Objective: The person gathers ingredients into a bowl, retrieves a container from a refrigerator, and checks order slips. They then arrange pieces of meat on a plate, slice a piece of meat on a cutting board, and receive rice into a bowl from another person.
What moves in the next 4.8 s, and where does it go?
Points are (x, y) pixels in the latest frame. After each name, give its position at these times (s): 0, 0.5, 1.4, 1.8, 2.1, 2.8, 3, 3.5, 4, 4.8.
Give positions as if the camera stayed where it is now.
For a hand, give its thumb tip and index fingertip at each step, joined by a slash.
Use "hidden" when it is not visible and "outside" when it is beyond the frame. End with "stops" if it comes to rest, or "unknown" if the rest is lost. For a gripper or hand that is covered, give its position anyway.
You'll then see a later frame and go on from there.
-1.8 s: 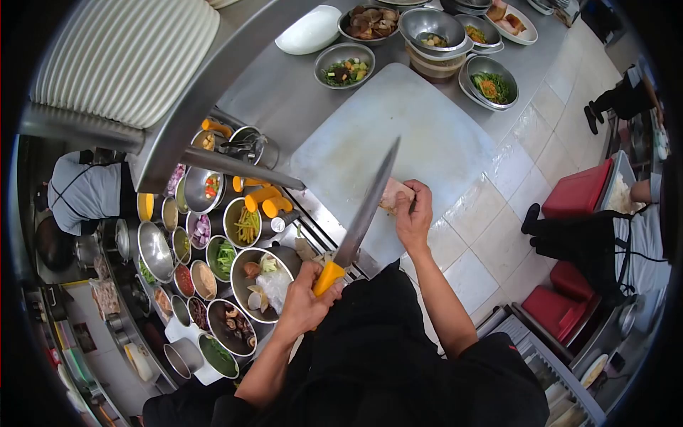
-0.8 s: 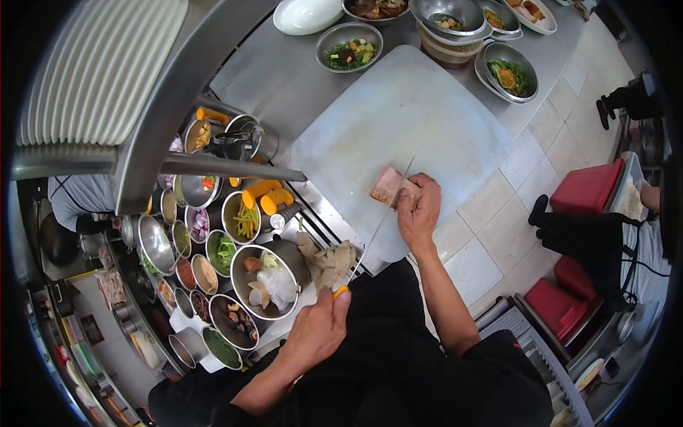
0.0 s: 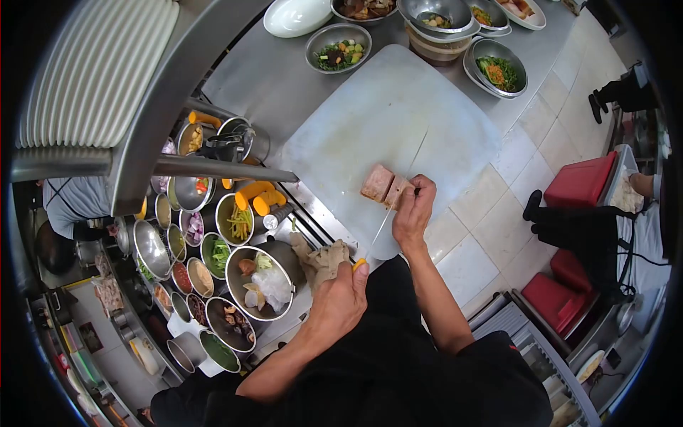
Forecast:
yellow-handled knife: (387, 213) (387, 212) (345, 228) (347, 228) (366, 194) (244, 328) (253, 312) (175, 360) hidden hidden
block of pork belly: (387, 188) (385, 186) (381, 185) (379, 186) (379, 182) (369, 198) (362, 193) (129, 330) (156, 300) (135, 332)
left hand: (364, 265)/(350, 272) (366, 262)/(351, 274) (329, 270)/(319, 282) (336, 262)/(327, 277) (359, 223)/(351, 237) (258, 321)/(266, 327) (275, 280)/(280, 285) (144, 340)/(148, 333) (177, 397)/(178, 394) (187, 393)/(180, 384)
right hand: (410, 187)/(414, 179) (409, 186)/(409, 179) (385, 183)/(392, 170) (383, 183)/(391, 168) (383, 180)/(392, 167) (391, 203)/(359, 182) (376, 213)/(354, 165) (155, 327)/(120, 305) (165, 306)/(147, 295) (151, 330)/(125, 309)

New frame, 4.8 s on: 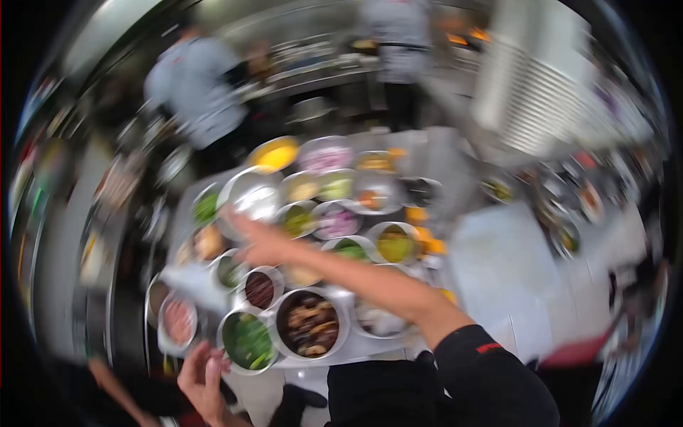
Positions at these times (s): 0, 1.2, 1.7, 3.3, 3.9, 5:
white dish of green pepper stir-fry: hidden (595, 155) (595, 155) (643, 209) hidden hidden
left hand: (213, 357)/(204, 341) (591, 262)/(585, 256) (622, 227)/(618, 227) (643, 204)/(642, 202) (653, 262)/(650, 263) (618, 204)/(612, 207)
right hand: (240, 260)/(227, 212) (618, 228)/(620, 220) (624, 240)/(627, 239) (648, 218)/(646, 217) unknown

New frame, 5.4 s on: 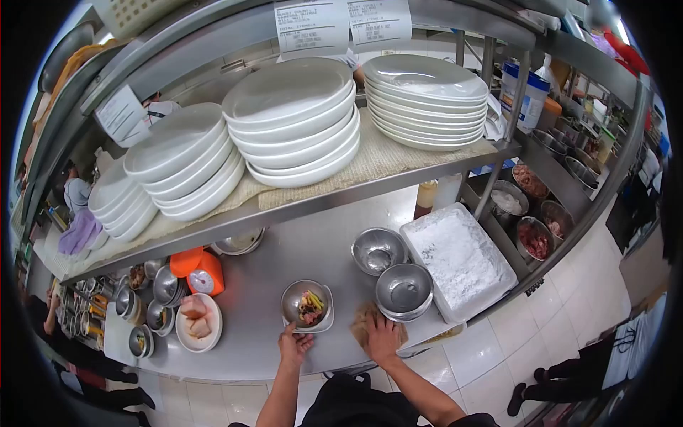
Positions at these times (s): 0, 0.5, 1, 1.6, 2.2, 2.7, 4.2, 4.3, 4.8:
steel bowl of mixed ingredients with white underdish: (307, 305) (310, 281) (318, 234) (319, 218) stops
brown wiping cloth: (376, 327) (366, 326) (362, 326) (369, 323) (368, 326) (364, 347) (358, 323) (358, 335) (370, 366)
steel mixing bowl: (380, 252) (380, 252) (380, 252) (383, 249) (376, 225) (344, 396) outside outside outside
left hand: (294, 322)/(297, 327) (302, 296)/(299, 296) (315, 239)/(317, 241) (371, 329)/(359, 316) (375, 321)/(358, 312) (357, 426)/(356, 419) outside outside outside
right hand: (368, 333)/(371, 312) (353, 333)/(354, 315) (352, 346)/(347, 332) (381, 235)/(378, 225) (396, 211)/(393, 208) (356, 379)/(352, 376) (361, 319)/(352, 306) (357, 330)/(352, 313) (337, 366)/(324, 354)

